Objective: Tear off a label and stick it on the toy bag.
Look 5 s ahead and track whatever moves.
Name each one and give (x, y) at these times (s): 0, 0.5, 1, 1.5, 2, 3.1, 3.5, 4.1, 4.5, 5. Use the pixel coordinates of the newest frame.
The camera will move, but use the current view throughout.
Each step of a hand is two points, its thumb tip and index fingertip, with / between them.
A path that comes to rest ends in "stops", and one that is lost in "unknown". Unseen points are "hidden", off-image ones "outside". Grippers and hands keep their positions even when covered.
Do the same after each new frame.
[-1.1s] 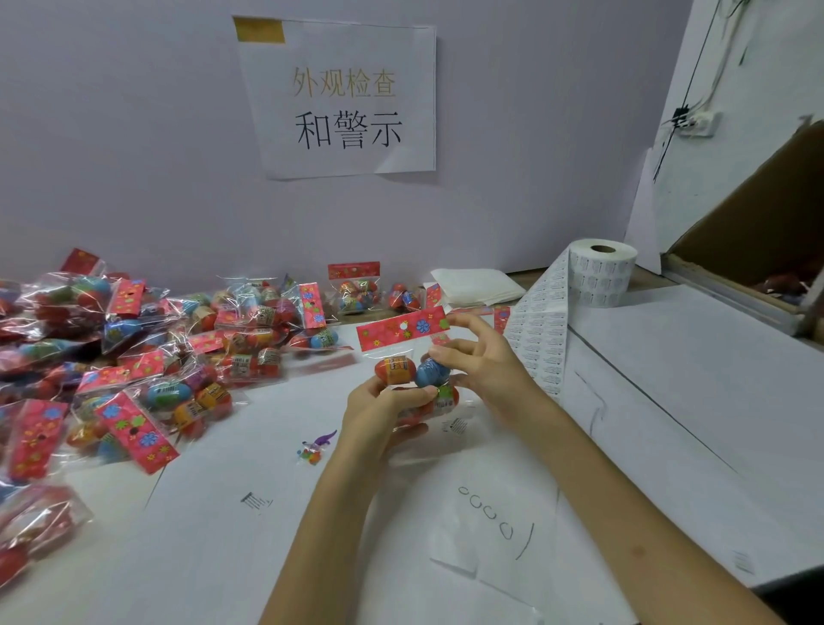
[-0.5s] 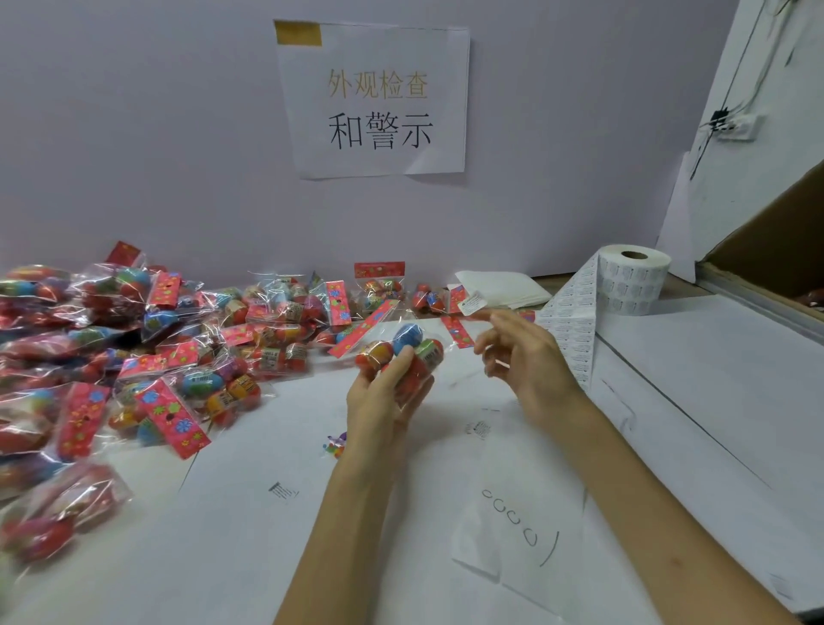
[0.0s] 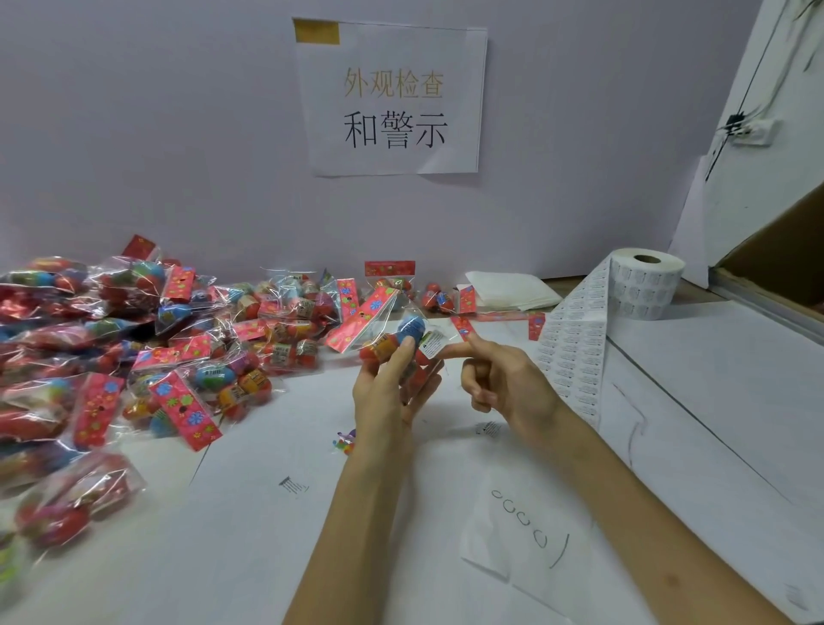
clear bag of colorful toy eggs with red header: (389, 338) (390, 337) (392, 339) (420, 339) (427, 344) (430, 344) (430, 353) (443, 365) (476, 374) (472, 341)
small white sticker label: (434, 343) (435, 344) (436, 352) (452, 362) (468, 373) (466, 380) (466, 383) (479, 397) (496, 410) hidden
left hand: (412, 339)/(411, 334) (430, 349)/(408, 336) (427, 353)/(397, 340) (460, 361)/(436, 342) (464, 371)/(441, 347) (471, 365)/(449, 347) (457, 363)/(435, 354) (476, 379)/(457, 364) (512, 407)/(490, 380) (444, 358)/(443, 351)
right hand: (470, 331)/(434, 352) (464, 337)/(437, 354) (475, 340)/(467, 358) (453, 352)/(455, 346) (463, 356)/(460, 358) (463, 355)/(465, 359) (461, 360)/(461, 371) (466, 346)/(456, 348) (472, 349)/(477, 351) (476, 342)/(475, 335)

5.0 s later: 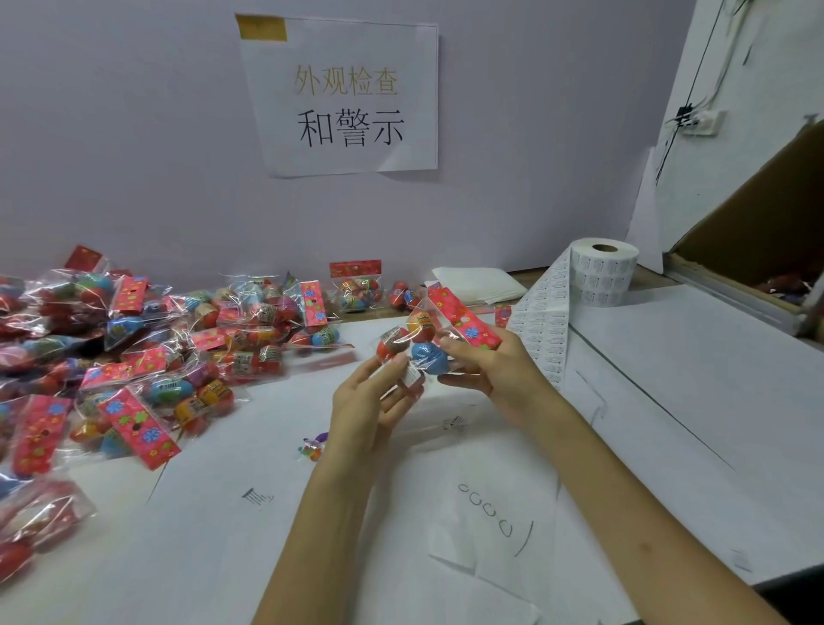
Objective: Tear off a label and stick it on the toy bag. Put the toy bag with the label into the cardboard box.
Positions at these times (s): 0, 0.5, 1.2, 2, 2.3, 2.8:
clear bag of colorful toy eggs with red header: (434, 338) (437, 336) (456, 331) (424, 343) (451, 369) (706, 211)
left hand: (407, 357)/(407, 349) (419, 354)/(403, 349) (435, 379)/(438, 347) (422, 365)/(407, 343) (411, 353)/(395, 333) (385, 360)/(385, 348)
right hand: (438, 339)/(437, 332) (439, 340)/(439, 332) (485, 299)/(431, 327) (452, 342)/(457, 312) (467, 356)/(463, 352) (675, 261)/(672, 257)

